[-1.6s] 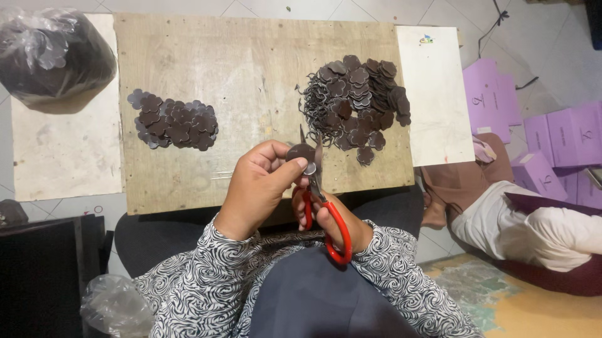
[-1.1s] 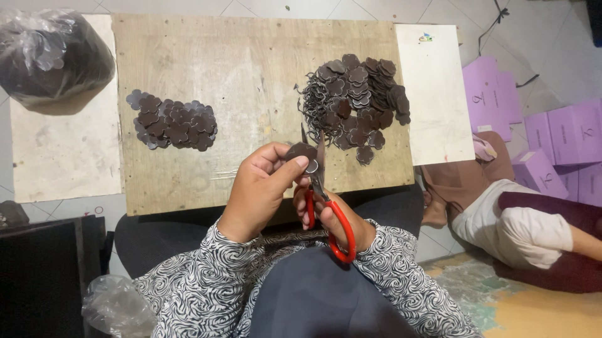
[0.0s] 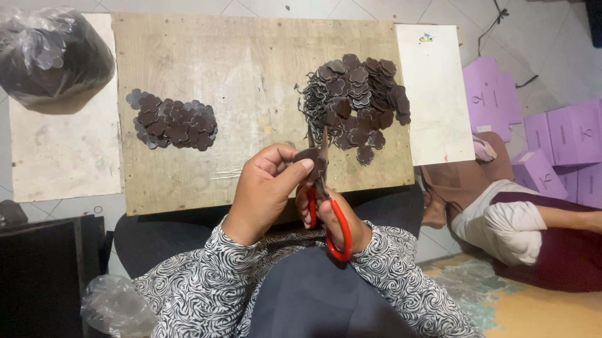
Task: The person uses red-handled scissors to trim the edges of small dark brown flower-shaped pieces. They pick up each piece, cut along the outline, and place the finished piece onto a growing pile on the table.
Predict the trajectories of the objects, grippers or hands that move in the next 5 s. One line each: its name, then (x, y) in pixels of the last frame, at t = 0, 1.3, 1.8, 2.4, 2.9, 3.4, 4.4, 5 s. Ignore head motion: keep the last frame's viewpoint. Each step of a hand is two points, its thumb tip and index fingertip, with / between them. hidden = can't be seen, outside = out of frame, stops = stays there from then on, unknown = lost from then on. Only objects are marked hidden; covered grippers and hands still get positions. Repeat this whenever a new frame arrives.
dark brown flower-shaped piece: (309, 161) (306, 157) (301, 156) (301, 156) (301, 156) (295, 152) stops
left hand: (305, 163)/(306, 163) (300, 153)/(304, 151) (297, 150)/(301, 150) (298, 150)/(300, 150) (301, 150)/(303, 151) (304, 155)/(303, 144) (300, 156)/(288, 129) (297, 159)/(287, 136)
right hand: (327, 204)/(302, 205) (327, 200)/(319, 210) (326, 200)/(321, 211) (325, 200)/(322, 212) (327, 204)/(326, 219) (324, 202)/(323, 219) (320, 207)/(304, 204) (315, 206)/(301, 207)

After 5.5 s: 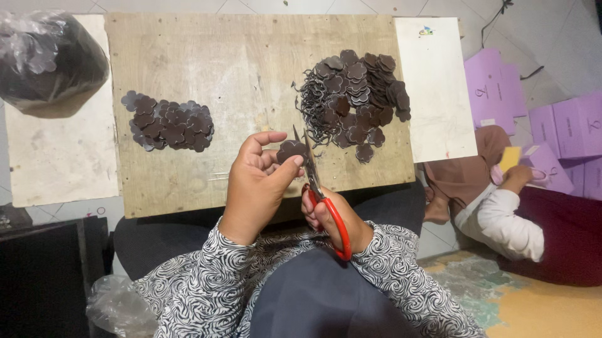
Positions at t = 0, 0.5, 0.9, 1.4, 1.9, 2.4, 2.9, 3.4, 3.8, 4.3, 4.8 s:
red-handled scissors: (316, 191) (317, 189) (323, 187) (325, 186) (329, 185) (325, 187) stops
dark brown flower-shaped piece: (293, 154) (296, 152) (298, 148) (300, 149) (303, 145) (299, 148) (299, 147) (296, 148) (298, 149) (295, 148) (304, 153)
left hand: (298, 160)/(286, 139) (301, 159)/(289, 135) (303, 155)/(291, 132) (306, 156)/(293, 132) (305, 153)/(291, 129) (302, 155)/(289, 134) (302, 154)/(285, 131) (300, 155)/(282, 132) (301, 155)/(285, 131) (299, 155)/(281, 133) (307, 159)/(298, 152)
right hand: (319, 204)/(309, 212) (322, 209)/(307, 209) (329, 206)/(315, 208) (330, 207)/(317, 210) (336, 206)/(322, 208) (331, 211)/(317, 210) (331, 212)/(323, 210) (327, 211)/(325, 211) (328, 214)/(319, 208) (323, 209)/(317, 209) (327, 217)/(313, 207)

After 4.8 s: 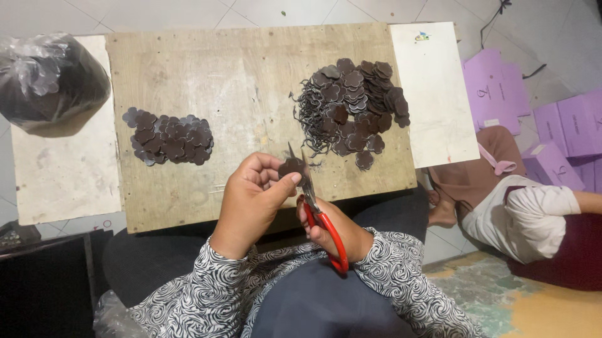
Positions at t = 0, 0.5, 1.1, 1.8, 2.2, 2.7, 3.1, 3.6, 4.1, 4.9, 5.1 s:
dark brown flower-shaped piece: (293, 171) (298, 173) (292, 178) (288, 180) (290, 179) (295, 178) (295, 177) (297, 179) (303, 186) stops
left hand: (295, 177)/(287, 170) (301, 176)/(301, 177) (296, 181)/(294, 181) (291, 184)/(290, 181) (289, 183)/(292, 182) (297, 181)/(298, 179) (298, 181)/(299, 178) (301, 186)/(301, 183) (306, 190)/(307, 192) (302, 186)/(304, 187) (303, 184)/(304, 184)
right hand: (314, 234)/(304, 222) (337, 236)/(311, 225) (320, 239)/(305, 225) (316, 239)/(303, 229) (329, 239)/(290, 208) (326, 243)/(311, 227) (328, 236)/(315, 227) (326, 236)/(305, 223) (329, 235)/(303, 224) (328, 230)/(309, 225) (327, 224)/(307, 220)

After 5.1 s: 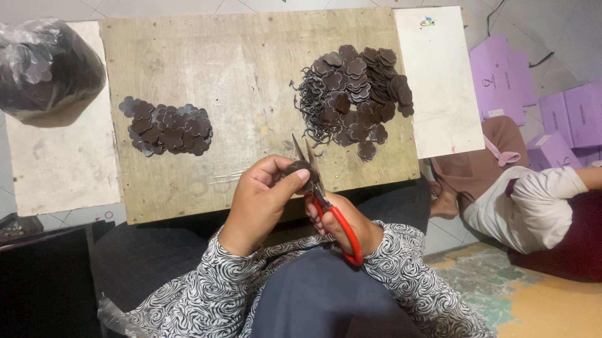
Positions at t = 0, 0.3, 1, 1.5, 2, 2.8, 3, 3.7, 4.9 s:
dark brown flower-shaped piece: (299, 174) (301, 172) (294, 164) (288, 165) stops
left hand: (302, 174)/(303, 173) (303, 171)/(302, 172) (298, 166)/(299, 163) (292, 165)/(294, 168) (292, 164)/(295, 170) (288, 167)/(290, 161) (290, 167)/(291, 160) (293, 167)/(292, 161) (290, 168)/(280, 149)
right hand: (331, 217)/(307, 213) (321, 208)/(311, 212) (318, 200)/(314, 213) (319, 211)/(307, 214) (317, 206)/(312, 215) (315, 221)/(309, 214) (317, 221)/(309, 215) (320, 213)/(311, 218) (318, 219)/(314, 215)

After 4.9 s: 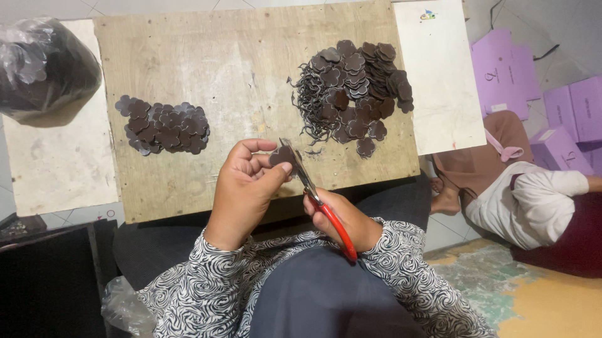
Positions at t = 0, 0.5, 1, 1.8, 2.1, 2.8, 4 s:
dark brown flower-shaped piece: (283, 160) (288, 160) (289, 159) (291, 160) (291, 161) (290, 161) (296, 171)
left hand: (286, 166)/(276, 146) (289, 167)/(278, 148) (289, 165)/(279, 148) (290, 170)/(276, 151) (290, 169)/(278, 153) (288, 167)/(281, 157) (296, 175)/(297, 173)
right hand: (315, 218)/(312, 214) (319, 214)/(312, 215) (318, 214)/(312, 216) (320, 216)/(310, 216) (317, 218)/(306, 216) (318, 219)/(307, 217) (325, 226)/(294, 213)

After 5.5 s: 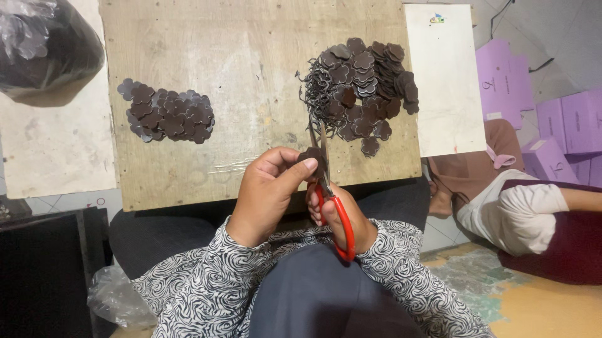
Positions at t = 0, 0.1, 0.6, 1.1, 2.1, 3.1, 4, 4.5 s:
dark brown flower-shaped piece: (312, 161) (312, 160) (304, 160) (299, 159) (288, 161) (286, 163) (294, 155) (290, 156)
left hand: (308, 163)/(310, 164) (309, 162)/(310, 165) (302, 160)/(304, 160) (297, 155)/(297, 156) (293, 161)/(292, 163) (293, 164)/(292, 167) (301, 160)/(304, 163) (297, 161)/(299, 165)
right hand: (329, 205)/(311, 205) (328, 202)/(312, 204) (326, 202)/(314, 208) (323, 201)/(317, 211) (321, 208)/(311, 212) (321, 207)/(318, 217) stops

